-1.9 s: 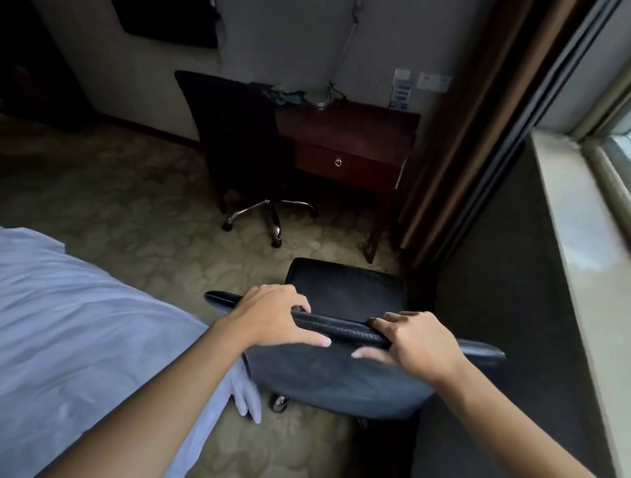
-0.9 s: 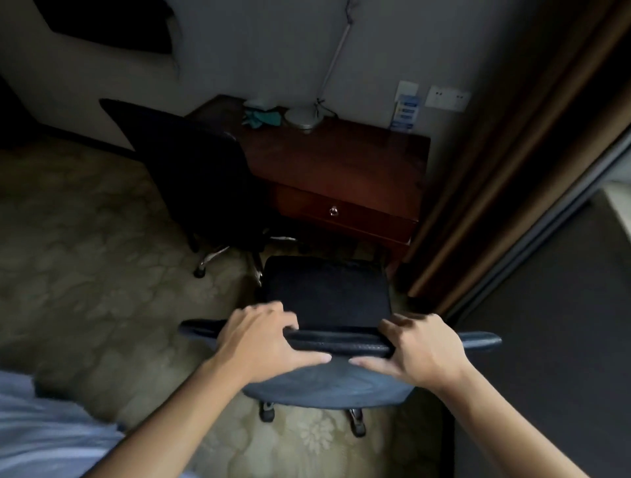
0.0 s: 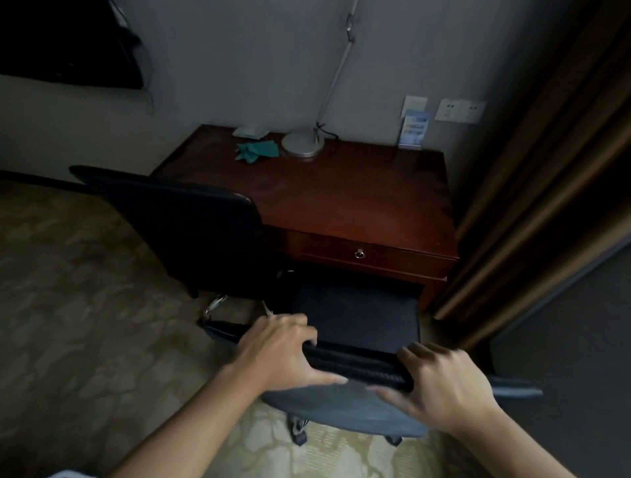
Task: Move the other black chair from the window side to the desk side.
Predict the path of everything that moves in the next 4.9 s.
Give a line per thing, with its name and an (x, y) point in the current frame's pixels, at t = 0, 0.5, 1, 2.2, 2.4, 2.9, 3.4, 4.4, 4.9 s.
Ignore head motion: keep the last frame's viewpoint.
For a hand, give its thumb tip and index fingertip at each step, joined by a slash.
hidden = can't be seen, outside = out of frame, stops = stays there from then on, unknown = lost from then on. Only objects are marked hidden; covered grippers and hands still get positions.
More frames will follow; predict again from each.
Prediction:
black office chair: (350, 386) (353, 412) (376, 375) (333, 398) (340, 412) (350, 364) (367, 339) (372, 358) (346, 375)
left hand: (347, 377)/(313, 346) (309, 402)/(294, 360) (308, 353)/(293, 329) (283, 378)/(265, 352) (278, 408)/(270, 373) (297, 328)/(289, 299) (308, 296)/(296, 276) (305, 325)/(285, 320) (282, 338)/(270, 324)
right hand: (372, 387)/(409, 373) (464, 432)/(500, 416) (459, 375)/(499, 368) (435, 414)/(469, 403) (433, 424)/(448, 400) (421, 345)/(445, 335) (427, 317)/(449, 303) (427, 339)/(447, 330) (410, 362)/(432, 354)

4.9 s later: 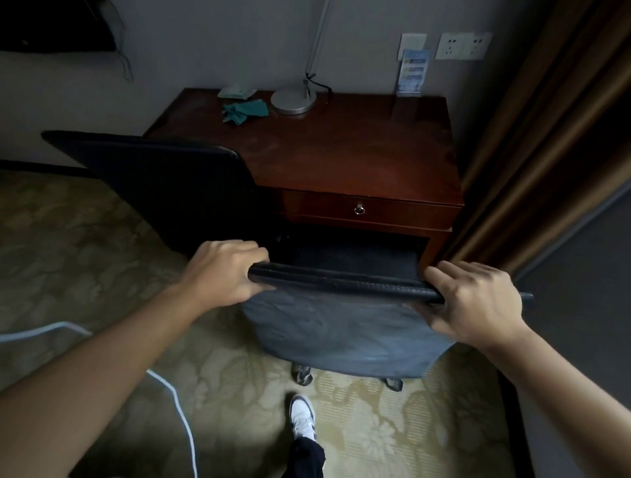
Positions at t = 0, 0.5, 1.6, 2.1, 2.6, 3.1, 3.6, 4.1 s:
black office chair: (345, 315) (319, 389) (338, 311) (355, 358) (364, 305) (365, 278) (354, 312) (340, 335)
left hand: (276, 283)/(262, 270) (237, 348)/(231, 338) (257, 268)/(250, 263) (275, 344)/(269, 331) (289, 282)/(276, 275) (296, 250)/(277, 242) (275, 275)/(261, 270) (277, 309)/(263, 286)
right hand: (412, 299)/(436, 288) (403, 406)/(417, 388) (404, 309)/(408, 295) (446, 358)/(451, 331) (433, 293)/(447, 280) (424, 255)/(443, 243) (414, 298)/(431, 284) (407, 318)/(429, 296)

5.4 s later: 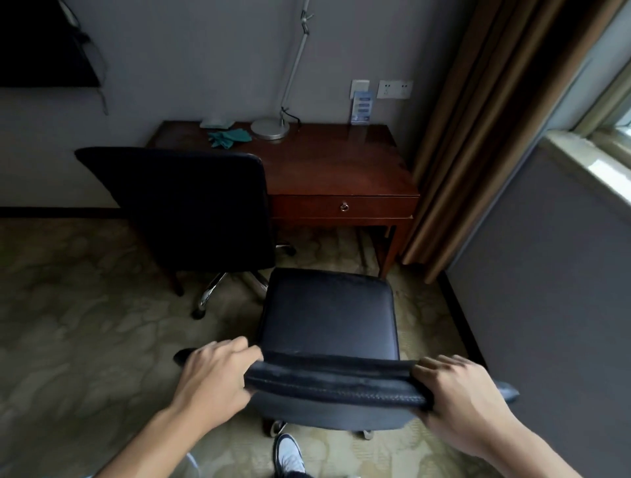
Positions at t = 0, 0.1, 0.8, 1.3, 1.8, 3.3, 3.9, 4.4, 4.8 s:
black office chair: (333, 375) (338, 383) (341, 323) (384, 305) (400, 288) (364, 200) (350, 200) (339, 191) (335, 182)
left hand: (248, 402)/(254, 377) (240, 425)/(251, 394) (257, 325)/(266, 314) (325, 323)/(324, 304) (343, 294)/(336, 278) (330, 182)/(319, 173) (332, 187)/(322, 177) (323, 173)/(315, 162) (316, 162)/(310, 150)
right hand: (418, 420)/(425, 400) (425, 439)/(429, 418) (406, 348)/(404, 346) (471, 322)/(465, 306) (468, 283)/(470, 272) (398, 177)/(405, 170) (404, 173)/(413, 172) (394, 167)/(403, 166) (384, 161)/(393, 161)

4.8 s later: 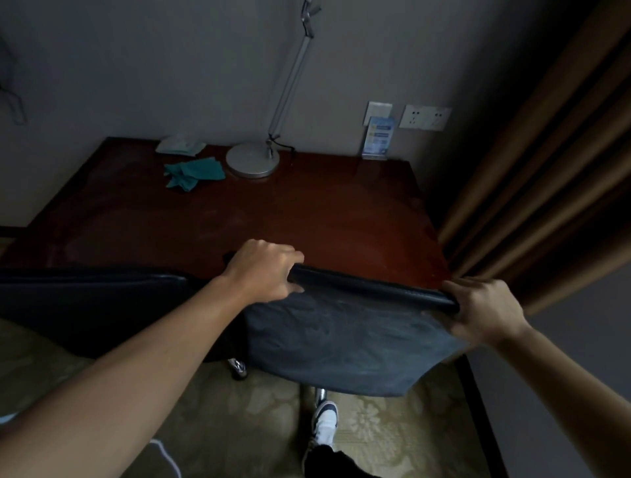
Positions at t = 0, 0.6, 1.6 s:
black office chair: (340, 333) (363, 317) (409, 342)
left hand: (308, 288)/(300, 261) (323, 293)/(310, 273) (336, 317)/(321, 277)
right hand: (431, 307)/(447, 302) (445, 289)/(459, 281) (451, 309)/(462, 293)

